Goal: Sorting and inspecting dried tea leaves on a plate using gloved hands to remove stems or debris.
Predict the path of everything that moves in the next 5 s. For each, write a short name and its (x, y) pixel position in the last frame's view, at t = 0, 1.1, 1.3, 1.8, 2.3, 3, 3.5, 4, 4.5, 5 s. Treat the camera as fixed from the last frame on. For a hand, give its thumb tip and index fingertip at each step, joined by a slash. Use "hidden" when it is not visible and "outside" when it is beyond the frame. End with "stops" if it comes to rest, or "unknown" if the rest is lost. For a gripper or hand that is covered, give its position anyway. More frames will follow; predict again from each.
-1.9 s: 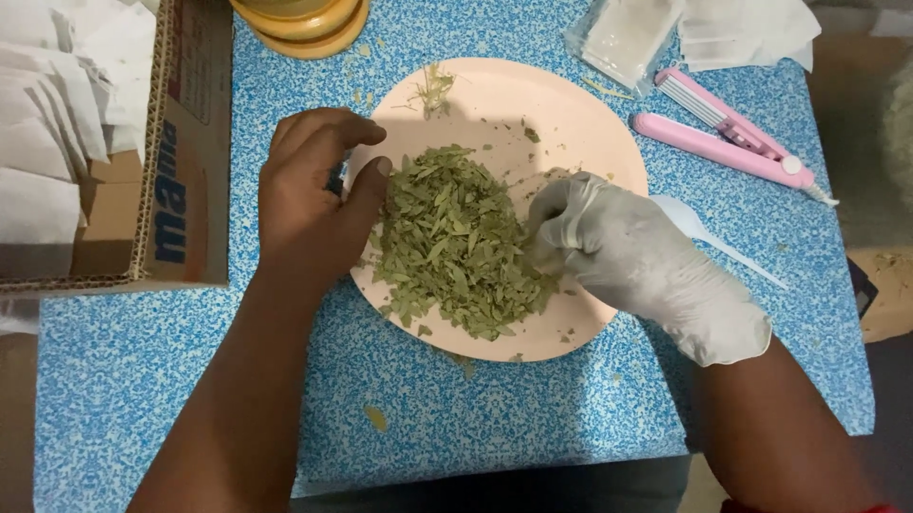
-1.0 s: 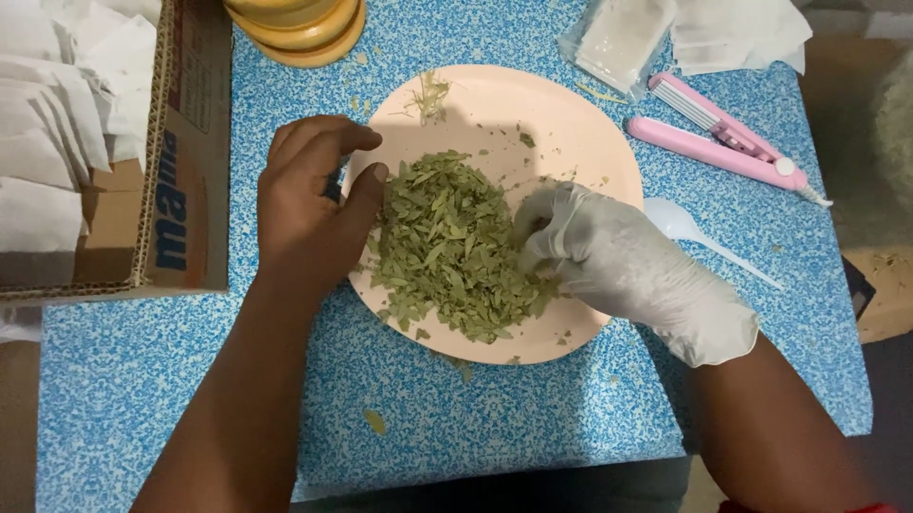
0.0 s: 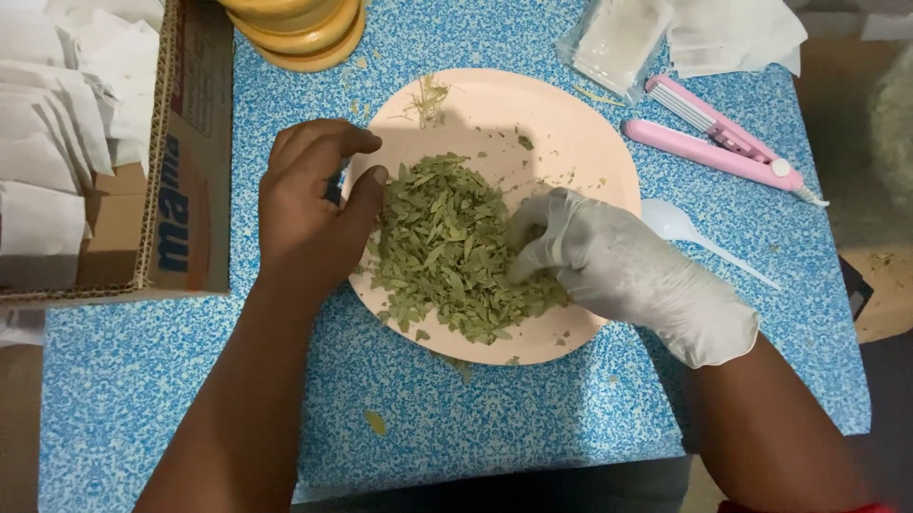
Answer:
right hand: (518, 277)/(504, 283) (553, 266)/(523, 252) (522, 256)/(505, 263) (514, 251)/(532, 274) (514, 246)/(523, 238) (506, 249)/(511, 270) (531, 261)/(510, 262) (516, 272)/(492, 263) (515, 248)/(503, 230) (489, 267)/(481, 255)

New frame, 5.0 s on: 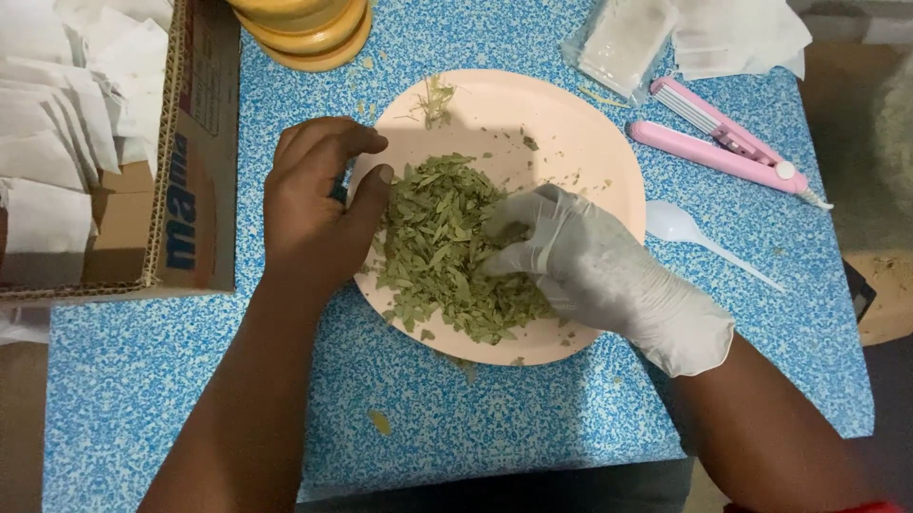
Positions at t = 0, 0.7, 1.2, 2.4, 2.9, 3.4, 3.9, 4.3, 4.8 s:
right hand: (497, 268)/(489, 256) (507, 255)/(491, 243) (517, 259)/(494, 237) (509, 258)/(489, 240) (530, 232)/(522, 223) (534, 254)/(491, 253) (511, 271)/(500, 250) (512, 252)/(498, 247) (500, 259)/(502, 244)

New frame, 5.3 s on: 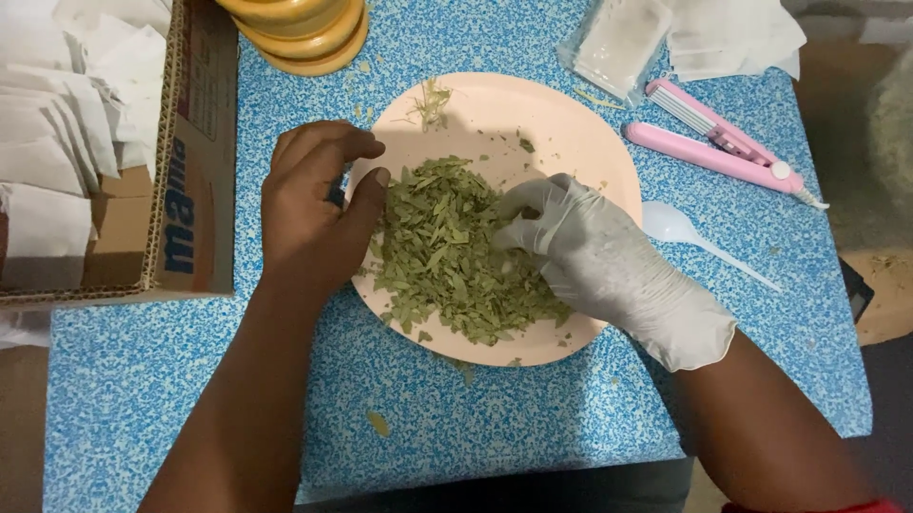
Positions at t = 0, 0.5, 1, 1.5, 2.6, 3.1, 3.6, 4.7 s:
left hand: (373, 170)/(380, 149) (372, 172)/(378, 150) (374, 172)/(379, 150) (374, 170)/(381, 148) (374, 171)/(378, 150) (377, 171)/(381, 147) (456, 218)/(452, 190) (456, 237)/(465, 224)
right hand: (519, 257)/(491, 261) (505, 243)/(492, 234) (553, 230)/(505, 230) (537, 220)/(533, 224) (523, 241)/(516, 229) (523, 239)/(510, 234) (500, 247)/(489, 218) (497, 259)/(488, 239)

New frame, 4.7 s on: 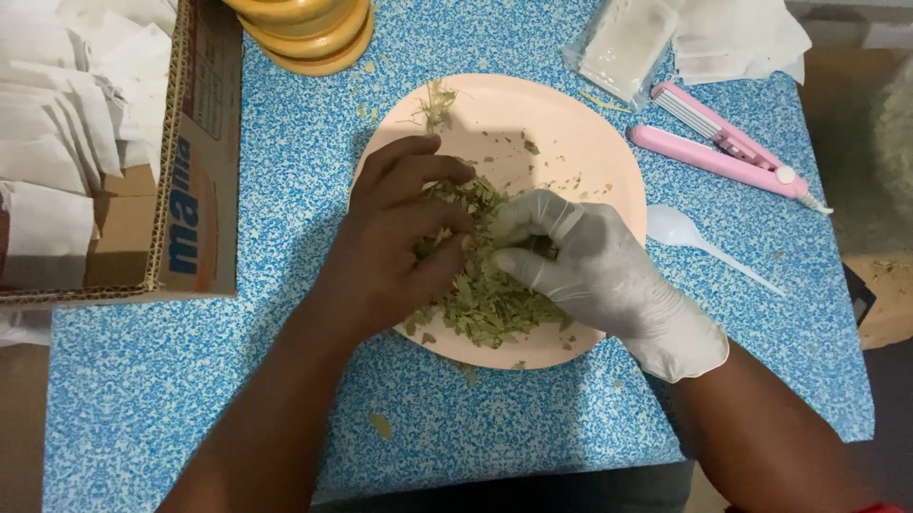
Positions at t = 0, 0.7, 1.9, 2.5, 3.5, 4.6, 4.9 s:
small thin tea stem: (481, 235) (479, 222) (506, 140) (466, 62) hidden hidden hidden
left hand: (462, 239)/(471, 226) (461, 225)/(466, 221) (377, 162)/(380, 143) (372, 160)/(372, 137) (374, 158)/(373, 138) (365, 156)/(376, 140) (364, 157)/(375, 142)
right hand: (502, 262)/(493, 241) (496, 247)/(489, 209) (511, 176)/(499, 147) (495, 73)/(463, 59) (539, 236)/(529, 203) (541, 257)/(529, 226) (561, 242)/(545, 231)

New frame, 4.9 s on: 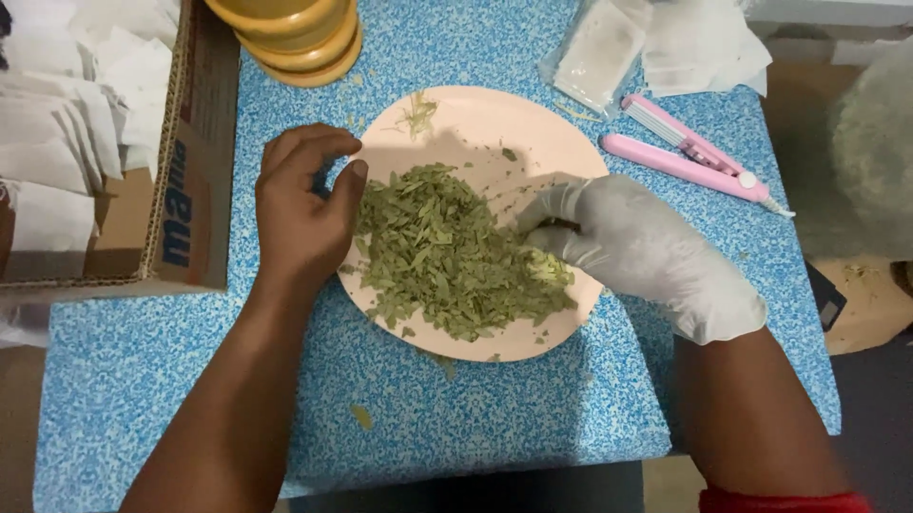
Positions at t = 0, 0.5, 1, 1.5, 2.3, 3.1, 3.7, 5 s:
pile of dried green tea leaves: (454, 254) (451, 255) (449, 253) (449, 252) (436, 251) (446, 253) (431, 252) (438, 251)
right hand: (533, 239)/(519, 230) (536, 248)/(511, 241) (513, 286)/(492, 244) (531, 244)/(505, 223) (479, 252)/(461, 230) (502, 242)/(497, 236) (461, 265)/(446, 241) (477, 261)/(461, 232)

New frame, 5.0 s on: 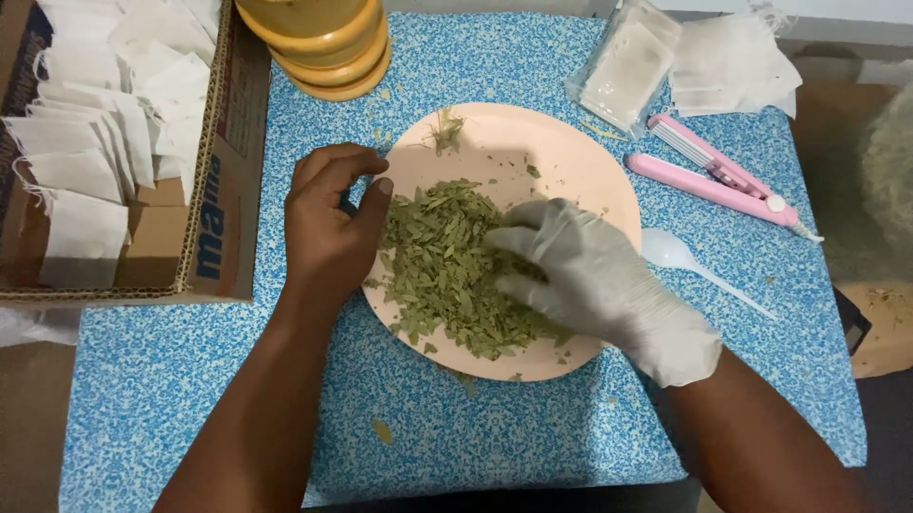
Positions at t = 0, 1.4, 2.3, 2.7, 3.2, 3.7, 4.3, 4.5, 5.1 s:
right hand: (500, 281)/(484, 250) (532, 293)/(516, 248) (555, 279)/(516, 277) (532, 295)/(508, 267) (490, 250)/(496, 204) (517, 251)/(500, 239) (513, 268)/(495, 240) (512, 271)/(505, 249) (531, 276)/(530, 273)

